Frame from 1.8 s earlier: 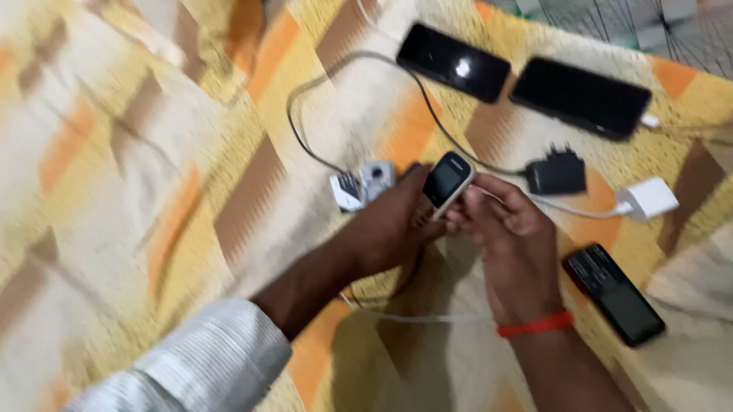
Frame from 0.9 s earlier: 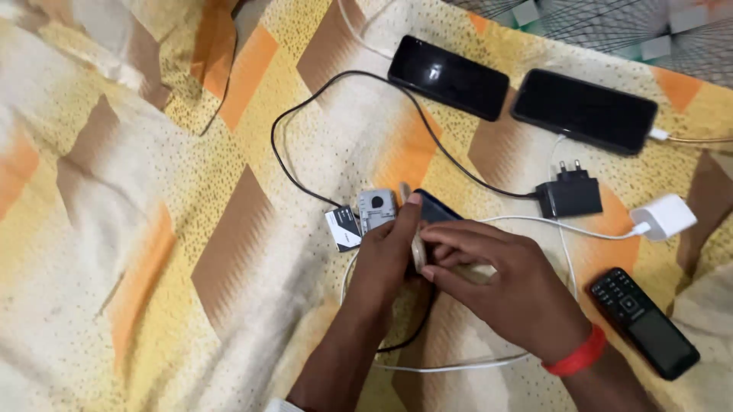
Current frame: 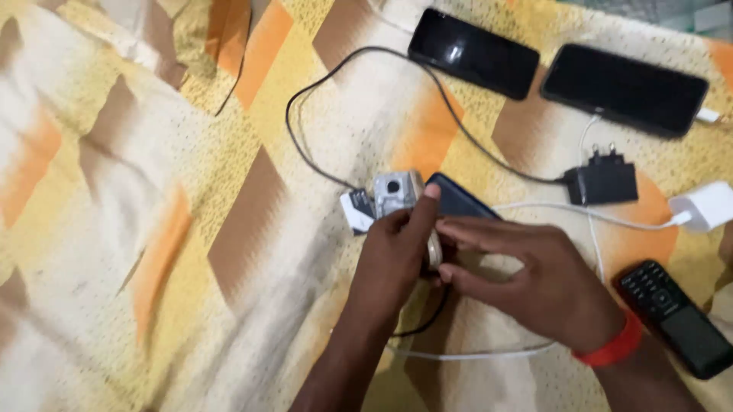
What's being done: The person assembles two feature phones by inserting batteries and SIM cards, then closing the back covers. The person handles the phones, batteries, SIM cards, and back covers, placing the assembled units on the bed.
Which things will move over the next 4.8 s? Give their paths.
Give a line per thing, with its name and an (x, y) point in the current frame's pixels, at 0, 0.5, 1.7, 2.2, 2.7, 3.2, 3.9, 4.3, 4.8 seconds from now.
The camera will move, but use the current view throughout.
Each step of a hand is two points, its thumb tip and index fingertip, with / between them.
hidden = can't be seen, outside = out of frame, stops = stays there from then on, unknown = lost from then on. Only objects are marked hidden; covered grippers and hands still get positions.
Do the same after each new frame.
beige feature phone: (431, 232) (434, 213) (390, 199) (367, 171) (398, 156) (378, 179) (425, 197) (431, 187) (427, 198)
beige back cover: hidden (443, 218) (461, 183) (436, 155) (443, 151) stops
black Samsung battery: hidden hidden (394, 207) (373, 188) (402, 171) (381, 188) (426, 208) (433, 200) (429, 207)
left hand: (429, 191)/(446, 231) (438, 184)/(450, 224) (361, 178)/(417, 198) (351, 164)/(398, 193) (389, 148)/(413, 177) (350, 166)/(411, 179) (400, 185)/(439, 216) (410, 175)/(450, 204) (400, 183)/(449, 207)
right hand: (453, 278)/(443, 226) (457, 266)/(452, 201) (511, 198)/(510, 161) (468, 210)/(513, 126) (445, 246)/(436, 224) (444, 237)/(438, 216) (436, 248)/(434, 216) (441, 245)/(437, 220) (437, 245)/(437, 230)

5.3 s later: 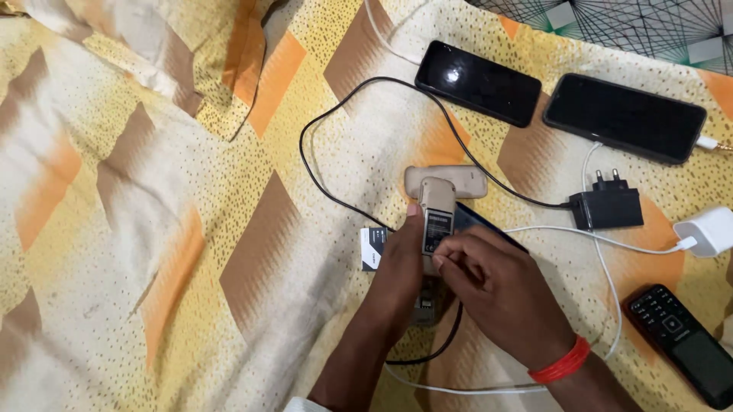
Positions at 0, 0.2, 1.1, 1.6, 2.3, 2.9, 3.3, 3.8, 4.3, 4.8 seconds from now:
beige feature phone: (436, 225) (434, 226) (432, 235) (441, 225) (442, 225) (420, 199) (396, 193) stops
black Samsung battery: (438, 231) (435, 231) (434, 239) (452, 217) (452, 220) (498, 216) (493, 234) (458, 253) (500, 228) (477, 235)
left hand: (411, 205)/(452, 234) (409, 208)/(450, 238) (408, 216)/(450, 240) (429, 225)/(457, 246) (442, 225)/(452, 238) (411, 206)/(420, 206) (428, 247)/(428, 224) (429, 278)/(434, 233) (435, 271)/(431, 257) (444, 244)/(434, 217)
right hand: (443, 265)/(441, 255) (444, 264)/(440, 256) (441, 271)/(441, 235) (481, 228)/(466, 207) (463, 245)/(462, 224) (496, 222)/(497, 212) (486, 239)/(484, 215) (450, 291)/(450, 277) (478, 253)/(473, 247) (478, 250)/(465, 236)

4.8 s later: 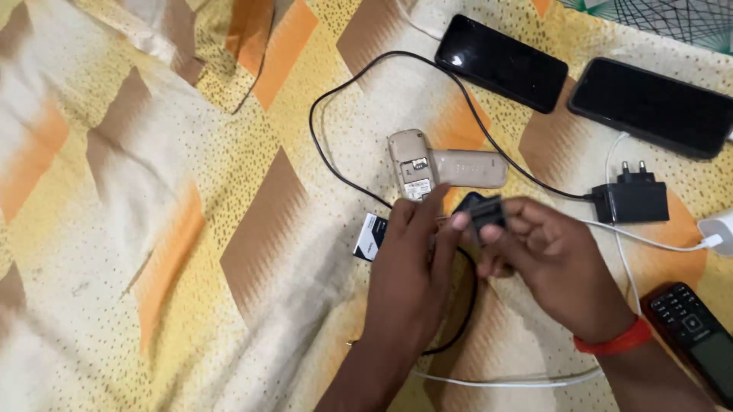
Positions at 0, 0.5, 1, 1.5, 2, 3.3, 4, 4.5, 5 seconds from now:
black Samsung battery: (488, 217) (478, 212) (477, 217) (475, 222) (473, 227) (481, 213) (483, 209) (493, 222) (465, 208)
left hand: (456, 223)/(446, 197) (477, 212)/(476, 198) (496, 207)/(494, 229) (497, 211)/(492, 227) (471, 224)/(483, 211) (488, 231)/(481, 192) (482, 233)/(489, 222) (474, 251)/(484, 212) (470, 219)/(460, 176)
right hand: (489, 232)/(475, 218) (483, 228)/(469, 234) (492, 235)/(477, 240) (487, 239)/(474, 238) (480, 245)/(463, 238) (493, 231)/(470, 227) (497, 217)/(480, 222) (485, 226)/(478, 231) (475, 242)/(470, 188)

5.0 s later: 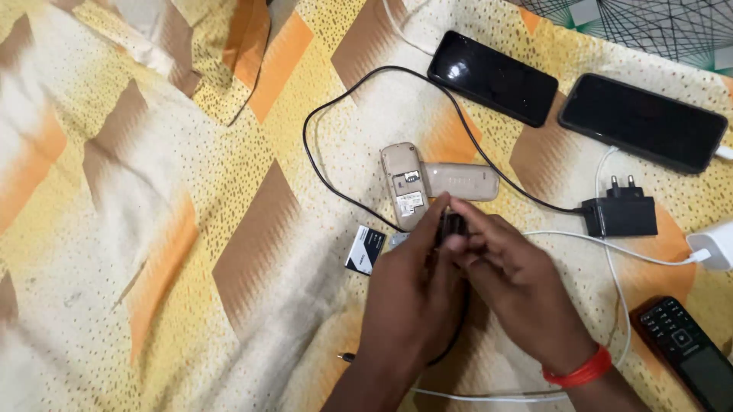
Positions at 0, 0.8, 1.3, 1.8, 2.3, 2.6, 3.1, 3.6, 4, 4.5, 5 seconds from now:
black Samsung battery: (452, 225) (470, 243) (468, 245) (468, 247) (467, 241) (464, 243) (485, 224) (477, 188) stops
dark blue back cover: (459, 223) (459, 223) (459, 223) (459, 223) (459, 223) (459, 223) (459, 223) (484, 243) (464, 272) (462, 214) hidden
left hand: (457, 239)/(447, 194) (448, 252)/(460, 243) (447, 257)/(458, 248) (448, 265)/(457, 250) (445, 256)/(456, 240) (444, 251)/(451, 244) (420, 249)/(433, 244) (430, 267)/(435, 230) (443, 229)/(444, 240) (474, 221)/(446, 171) (497, 224)/(484, 189)
right hand: (463, 261)/(458, 205) (481, 245)/(467, 231) (483, 249)/(467, 230) (478, 250)/(463, 233) (484, 243)/(469, 228) (479, 248)/(465, 229) (496, 229)/(489, 205) (471, 254)/(494, 213) (466, 250)/(458, 273) (473, 249)/(462, 200) (503, 201)/(464, 168)

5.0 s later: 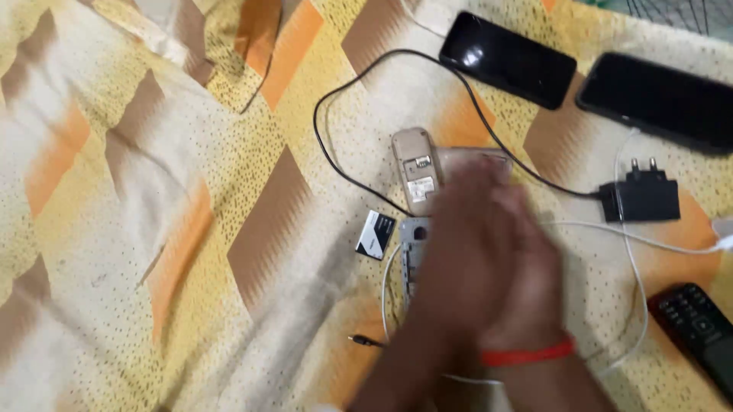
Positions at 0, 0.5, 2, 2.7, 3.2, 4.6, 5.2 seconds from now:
beige back cover: (463, 157) (463, 157) (463, 157) (463, 157) (463, 157) (483, 149) (470, 127)
dark blue back cover: hidden hidden (485, 184) (467, 192) (477, 203) (469, 228) (469, 228)
left hand: (508, 209)/(495, 173) (476, 176)/(465, 140) (500, 205)/(478, 132) (443, 177)/(449, 175) (447, 220)/(459, 193) (467, 151)/(439, 96) (545, 219)/(519, 166)
right hand: (514, 185)/(475, 151) (484, 182)/(456, 150) (509, 171)/(479, 154) (485, 182)/(482, 157) (509, 190)/(510, 167) (500, 184)/(512, 175) (561, 150)/(540, 121)

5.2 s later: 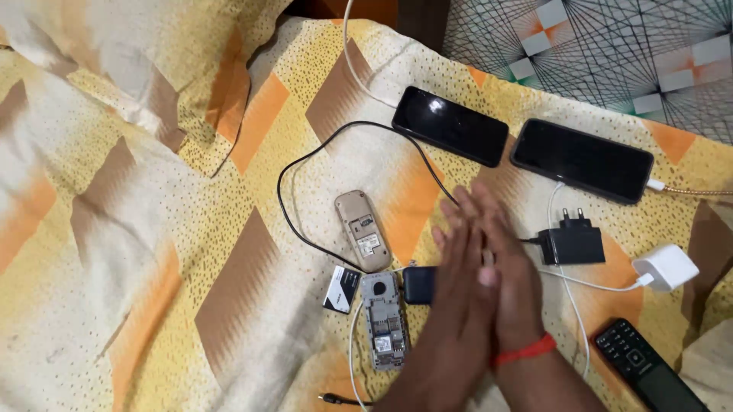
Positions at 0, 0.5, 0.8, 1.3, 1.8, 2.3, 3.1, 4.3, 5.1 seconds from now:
beige back cover: (419, 198) (402, 182) (494, 260) (434, 195) (431, 220) (441, 228) (451, 266) (401, 288) (475, 236)
white and black battery: (341, 290) (341, 290) (341, 290) (341, 290) (341, 290) hidden hidden hidden (358, 275)
left hand: (488, 272)/(465, 224) (409, 197)/(387, 168) (504, 281)/(472, 226) (447, 230)/(423, 199) (442, 246)/(414, 206) (427, 226)/(422, 186) (408, 237)/(414, 229) (358, 231)/(392, 224) (360, 283)/(350, 255)
right hand: (494, 213)/(478, 186) (449, 236)/(407, 197) (517, 207)/(463, 187) (490, 214)/(433, 197) (445, 235)/(432, 221) (443, 237)/(443, 218) (473, 261)/(466, 244) (426, 332)/(386, 291) (482, 259)/(473, 224)

